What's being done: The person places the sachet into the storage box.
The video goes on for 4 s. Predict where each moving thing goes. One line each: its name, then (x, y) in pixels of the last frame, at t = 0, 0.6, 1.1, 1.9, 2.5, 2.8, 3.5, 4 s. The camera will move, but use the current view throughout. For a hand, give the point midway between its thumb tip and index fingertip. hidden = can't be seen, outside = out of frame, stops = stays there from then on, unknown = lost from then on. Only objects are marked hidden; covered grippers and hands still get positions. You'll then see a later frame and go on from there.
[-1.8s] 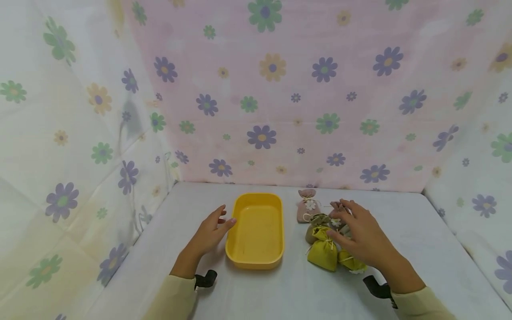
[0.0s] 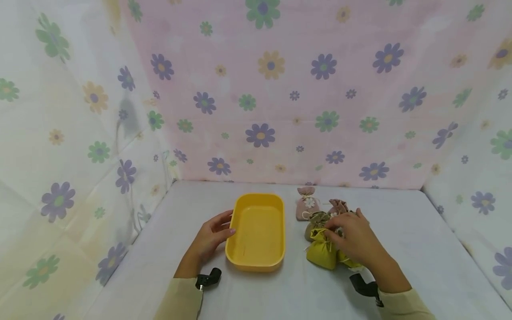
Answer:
yellow-green drawstring sachet: (322, 251) (319, 249) (317, 247) (306, 232) (298, 225) (291, 221) (273, 213) (266, 209)
right hand: (320, 231) (316, 233) (312, 232) (305, 217) (294, 208) (286, 205) (267, 199) (260, 195)

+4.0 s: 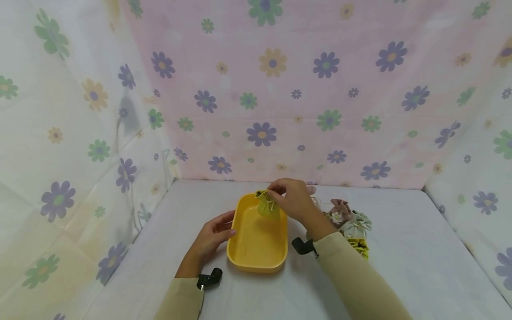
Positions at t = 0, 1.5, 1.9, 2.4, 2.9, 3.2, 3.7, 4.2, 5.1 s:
yellow-green drawstring sachet: (268, 206) (259, 214) (259, 215) (261, 210) stops
right hand: (262, 192) (250, 199) (252, 199) (267, 205) (295, 211) (309, 214) (331, 220) (341, 223) (347, 242)

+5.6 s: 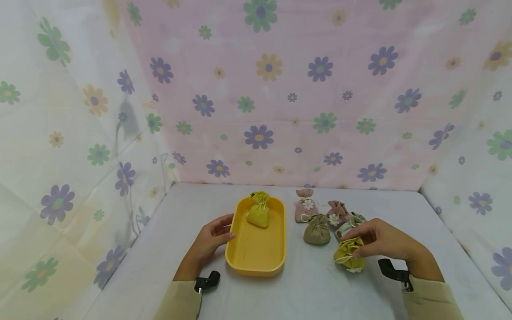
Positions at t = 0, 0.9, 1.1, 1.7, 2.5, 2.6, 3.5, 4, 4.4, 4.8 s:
yellow-green sachet with white flower: (350, 255) (346, 254) (343, 253) (337, 246) (329, 239) (327, 238) (309, 229) (301, 225) (295, 219) (289, 216)
right hand: (344, 246) (342, 242) (340, 240) (334, 232) (324, 224) (322, 223) (305, 213) (295, 207) (289, 201) (284, 197)

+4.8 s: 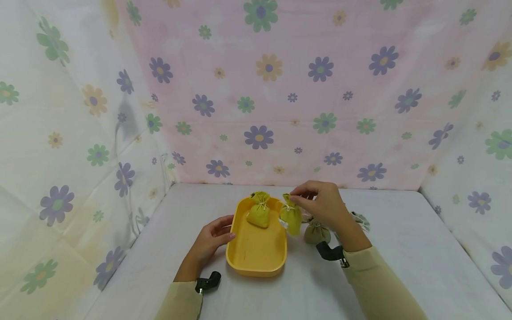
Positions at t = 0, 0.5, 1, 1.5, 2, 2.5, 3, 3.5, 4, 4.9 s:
yellow-green sachet with white flower: (290, 216) (283, 211) (277, 210) (276, 214) (274, 217) stops
right hand: (285, 197) (278, 193) (271, 192) (272, 196) (269, 200) (269, 202) (269, 203) (274, 199) (290, 199) (306, 210)

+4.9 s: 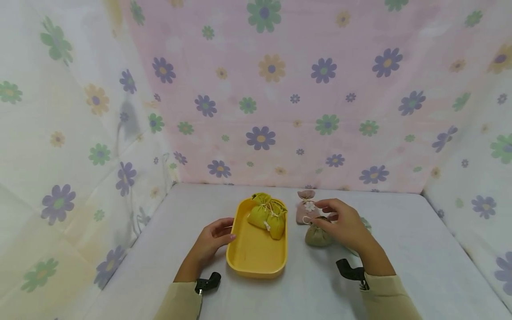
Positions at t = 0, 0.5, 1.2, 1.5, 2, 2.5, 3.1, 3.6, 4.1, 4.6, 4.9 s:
gray-brown drawstring sachet: (318, 234) (318, 234) (318, 234) (318, 233) (318, 234) (315, 235) (308, 229) (305, 226) (300, 221) (287, 222) (277, 224)
right hand: (308, 212) (310, 217) (311, 220) (312, 222) (313, 223) (311, 222) (309, 215) (305, 213) (298, 207) (284, 207) (275, 208)

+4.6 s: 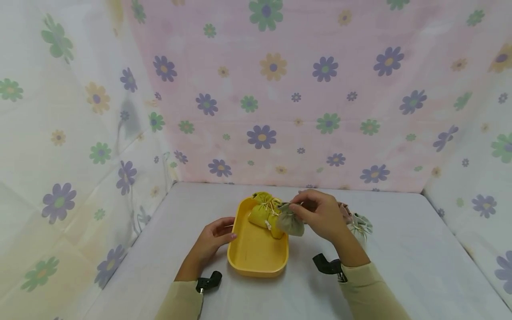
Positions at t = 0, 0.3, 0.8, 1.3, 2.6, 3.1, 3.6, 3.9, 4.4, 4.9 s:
gray-brown drawstring sachet: (290, 220) (281, 222) (270, 223) (264, 223) (254, 224) (255, 229) stops
right hand: (285, 206) (276, 207) (263, 209) (258, 211) (246, 212) (246, 217) (244, 218) (245, 218) (250, 221) (265, 222)

